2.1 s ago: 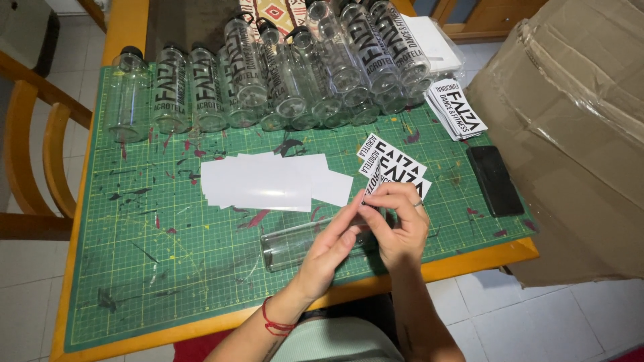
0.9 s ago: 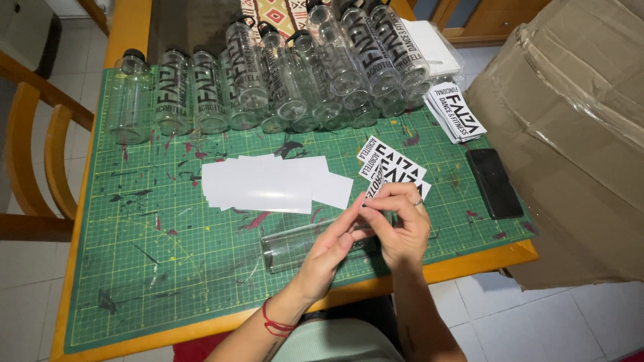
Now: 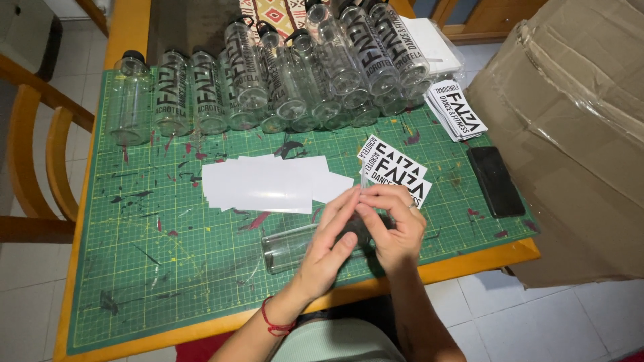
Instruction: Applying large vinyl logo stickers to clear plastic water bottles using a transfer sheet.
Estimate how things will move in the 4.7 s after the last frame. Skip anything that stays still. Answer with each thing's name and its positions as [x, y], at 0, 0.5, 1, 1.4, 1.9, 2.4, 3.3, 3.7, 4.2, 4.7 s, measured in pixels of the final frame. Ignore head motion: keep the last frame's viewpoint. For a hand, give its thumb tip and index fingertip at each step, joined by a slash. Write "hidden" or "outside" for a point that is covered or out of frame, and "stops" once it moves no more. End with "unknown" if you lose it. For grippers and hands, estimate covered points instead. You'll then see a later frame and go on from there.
clear logo sticker with black lettering: [363, 195] [352, 194] [350, 202] [346, 195] [345, 201] [341, 200] stops
white sticker backing sheet: [362, 187] [350, 184] [349, 195] [343, 185] [337, 200] [333, 198] [329, 200] stops
left hand: [352, 236]/[359, 196] [337, 228]/[345, 195] [331, 218]/[341, 193] [338, 199]/[340, 195] [343, 197]/[345, 193] [343, 198]/[342, 191] [340, 199]/[339, 191] stops
right hand: [361, 205]/[361, 200] [353, 198]/[352, 195] [350, 193]/[351, 189] [345, 195]/[347, 189] [353, 198]/[351, 193] [345, 201]/[345, 196] [343, 201]/[343, 197] [347, 199]/[343, 197] stops

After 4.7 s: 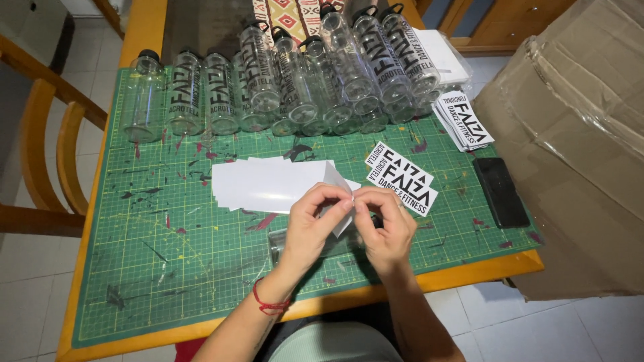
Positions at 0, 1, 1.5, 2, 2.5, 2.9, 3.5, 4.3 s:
clear logo sticker with black lettering: [351, 204] [454, 179] [380, 232] [347, 250] [334, 264] [334, 289] [330, 285] [321, 250]
white sticker backing sheet: [338, 201] [271, 190] [267, 194] stops
left hand: [351, 201]/[351, 199] [227, 182]/[229, 183] [348, 251]/[359, 223] [310, 253]/[325, 242] [289, 273]/[293, 258] [291, 307]/[291, 303] [286, 293]/[284, 294] [281, 258]/[274, 264]
right hand: [358, 200]/[356, 203] [482, 174]/[476, 169] [395, 254]/[390, 260] [371, 261]/[389, 234] [378, 257]/[379, 261] [378, 279]/[377, 284] [371, 272]/[372, 276] [361, 235]/[368, 236]

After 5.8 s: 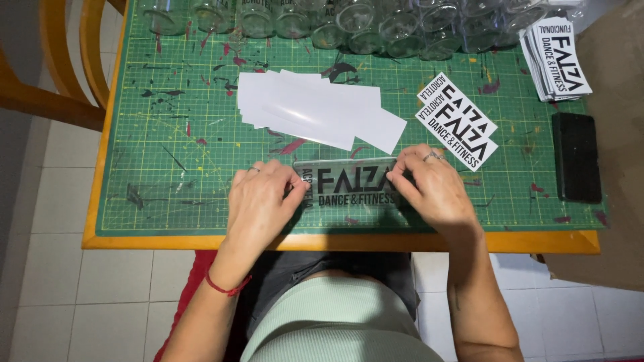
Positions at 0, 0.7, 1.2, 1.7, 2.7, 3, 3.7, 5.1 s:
left hand: [303, 185]/[291, 196] [303, 185]/[293, 195] [302, 185]/[293, 195] [303, 186]/[293, 194] [305, 185]/[292, 192] [305, 185]/[292, 191] [301, 184]/[281, 189] [303, 207]/[305, 159]
right hand: [394, 177]/[400, 178] [393, 178]/[400, 179] [392, 179]/[400, 180] [389, 178]/[400, 179] [391, 180]/[403, 169] [391, 180]/[402, 169] [389, 179]/[401, 165] [349, 213]/[359, 177]

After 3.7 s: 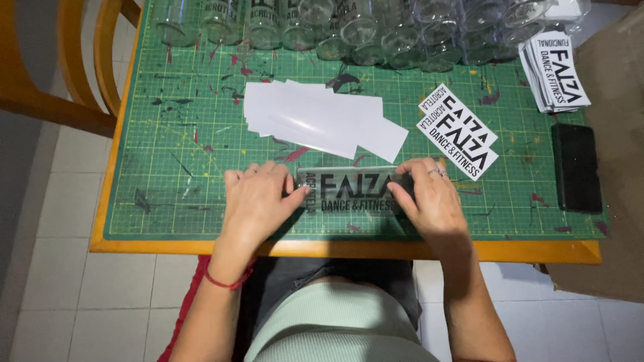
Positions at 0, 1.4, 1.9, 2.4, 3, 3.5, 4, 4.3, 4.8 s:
left hand: [304, 191]/[285, 195] [305, 214]/[308, 167] [305, 214]/[307, 166] [306, 215]/[308, 166] [305, 215]/[306, 167] [307, 215]/[306, 167] [306, 216]/[309, 164] [305, 212]/[315, 172] [305, 211]/[314, 168]
right hand: [390, 187]/[402, 174] [350, 220]/[360, 185] [350, 219]/[368, 183] [296, 223]/[309, 182] [367, 211]/[381, 177] [308, 220]/[336, 177] [300, 218]/[320, 174] [357, 200]/[379, 165] [357, 181]/[360, 159]

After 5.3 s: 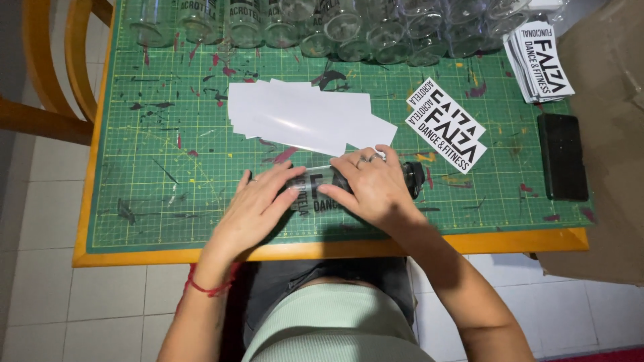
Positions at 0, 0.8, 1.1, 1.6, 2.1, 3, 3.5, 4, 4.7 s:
clear logo sticker with black lettering: [332, 191] [344, 188] [344, 189] [348, 186] [340, 190] [339, 182] [340, 182] [341, 181] [332, 184]
left hand: [301, 195]/[304, 171] [305, 186]/[305, 171] [305, 188]/[305, 173] [340, 186]/[329, 147] [290, 202]/[275, 151] [332, 192]/[336, 163] [335, 195]/[334, 160] [317, 211]/[318, 159] [306, 213]/[309, 164]
right hand: [324, 188]/[333, 163] [390, 180]/[387, 159] [382, 174]/[381, 153] [370, 181]/[370, 158] [371, 183]/[370, 159] [341, 193]/[343, 160] [337, 203]/[342, 158] [368, 208]/[366, 156] [341, 210]/[343, 158]

